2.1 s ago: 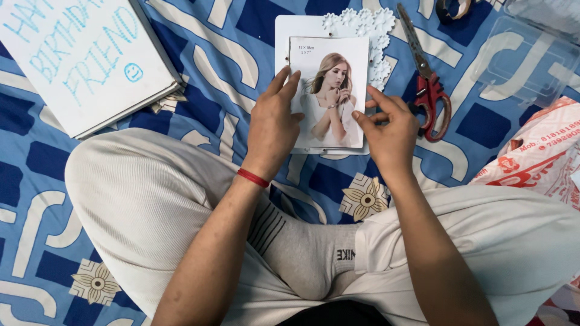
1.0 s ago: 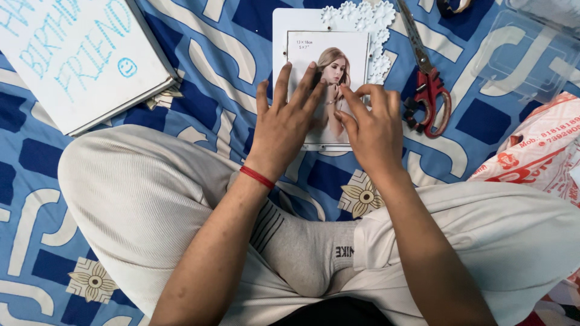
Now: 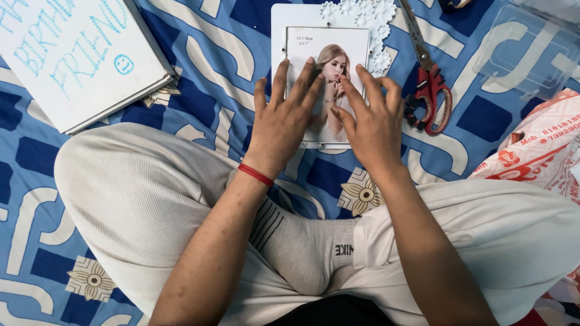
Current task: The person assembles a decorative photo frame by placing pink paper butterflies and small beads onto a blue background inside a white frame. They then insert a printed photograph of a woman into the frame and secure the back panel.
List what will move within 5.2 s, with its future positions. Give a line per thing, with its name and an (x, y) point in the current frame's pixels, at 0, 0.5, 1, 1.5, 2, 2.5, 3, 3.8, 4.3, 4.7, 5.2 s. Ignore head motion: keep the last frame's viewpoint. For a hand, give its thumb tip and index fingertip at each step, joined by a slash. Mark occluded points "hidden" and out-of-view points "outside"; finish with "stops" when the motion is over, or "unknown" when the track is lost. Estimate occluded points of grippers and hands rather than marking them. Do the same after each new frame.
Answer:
printed photograph of a woman: (327, 84) (325, 89) (295, 37) (295, 37) (295, 37) (295, 37) (295, 37) (295, 37) (295, 37) hidden hidden
frame back panel with stand: hidden outside outside outside outside outside outside (402, 45) (345, 77) (326, 67) (319, 72)
left hand: (319, 117)/(320, 75) (323, 116)/(322, 70) (399, 123)/(421, 51) outside outside outside outside (329, 83)/(350, 55) (317, 170)/(269, 90) (305, 146)/(256, 78) (300, 136)/(262, 77)
right hand: (334, 110)/(343, 82) (337, 108)/(346, 78) (432, 100)/(455, 60) outside outside outside outside (472, 80)/(455, 47) (367, 92)/(368, 70) (339, 124)/(365, 34) (327, 124)/(369, 46)

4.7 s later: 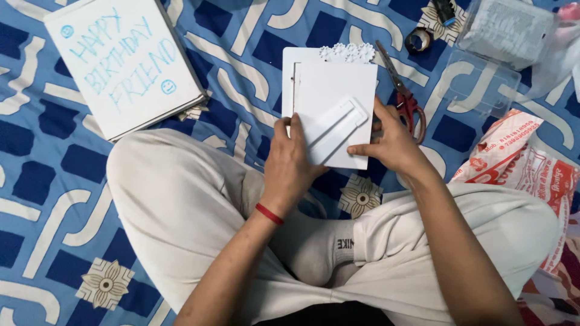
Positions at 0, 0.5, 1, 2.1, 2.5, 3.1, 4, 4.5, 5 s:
frame back panel with stand: (335, 115) (328, 117) (327, 118) (324, 124) (323, 125) (322, 125) (321, 124) stops
left hand: (323, 169)/(292, 115) (318, 163)/(294, 116) (315, 163)/(293, 116) (315, 169)/(292, 122) (315, 170)/(291, 124) (314, 169)/(289, 124) stops
right hand: (349, 153)/(366, 93) (334, 159)/(367, 102) (332, 158)/(364, 103) (331, 164)/(360, 110) (330, 164)/(358, 110) (329, 164)/(358, 110) (328, 163)/(357, 108) (328, 161)/(356, 106) (333, 164)/(354, 103)

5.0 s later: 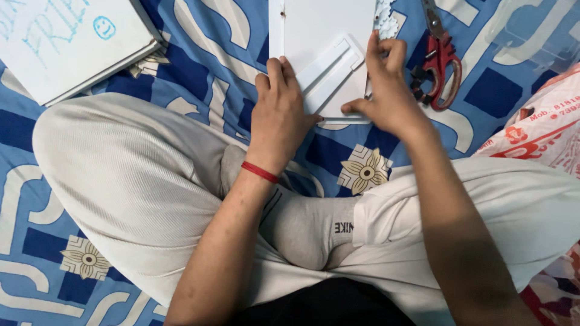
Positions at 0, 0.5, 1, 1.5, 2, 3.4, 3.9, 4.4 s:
frame back panel with stand: (327, 51) (326, 50) (324, 50) (327, 46) (324, 51) (312, 50) stops
left hand: (319, 121)/(281, 57) (317, 119)/(278, 55) (315, 125)/(280, 73) (271, 78)/(286, 23) (282, 80)/(282, 22) (320, 104)/(355, 7) stops
right hand: (341, 110)/(377, 25) (349, 110)/(372, 34) (347, 111)/(371, 33) (347, 111)/(369, 35) (350, 121)/(350, 27) (367, 16)/(373, 6) (373, 14)/(373, 10) (375, 11)/(371, 8)

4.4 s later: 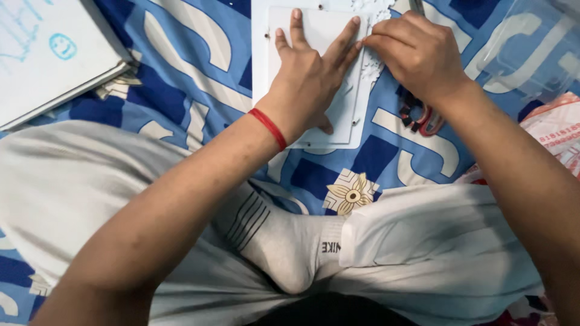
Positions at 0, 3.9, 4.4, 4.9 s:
frame back panel with stand: (313, 76) (336, 73) (335, 76) (333, 72)
left hand: (317, 128)/(359, 38) (345, 125)/(336, 37) (343, 127)/(338, 30) (340, 125)/(337, 28)
right hand: (375, 44)/(372, 41) (362, 13)/(374, 7) unknown

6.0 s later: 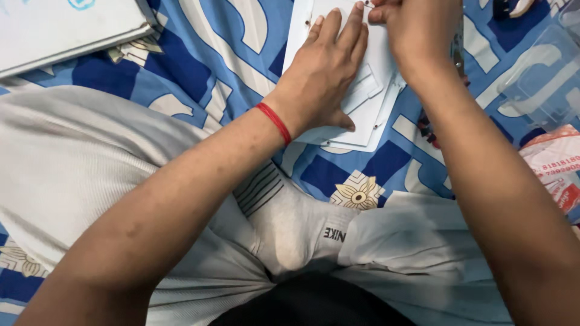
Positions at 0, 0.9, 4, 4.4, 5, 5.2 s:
frame back panel with stand: (347, 71) (355, 65) (319, 73) (332, 66) (326, 63) (324, 66)
left hand: (345, 127)/(360, 22) (356, 119)/(365, 21) (347, 91)/(323, 77) (354, 105)/(356, 48) (334, 128)/(338, 108) (339, 122)/(342, 105)

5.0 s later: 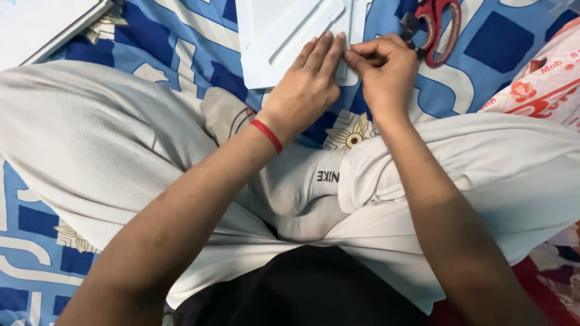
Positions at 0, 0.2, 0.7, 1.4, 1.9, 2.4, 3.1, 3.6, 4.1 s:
frame back panel with stand: (302, 18) (302, 21) (306, 31) (292, 33) (308, 34) (299, 37) (300, 27) (304, 20) (308, 12)
left hand: (325, 85)/(327, 63) (332, 78)/(332, 59) (326, 74)/(330, 63) (340, 54)/(344, 42) (334, 68)/(340, 40) (333, 67)/(340, 40) (325, 81)/(343, 22) (327, 80)/(347, 23) (325, 73)/(336, 15)
right hand: (346, 53)/(354, 49) (346, 54)/(354, 49) (357, 57)/(358, 58) (351, 52)/(357, 37) (352, 69)/(360, 58) (355, 60)/(365, 59) (353, 57)/(361, 55) (351, 61)/(358, 53) (351, 64)/(352, 43)

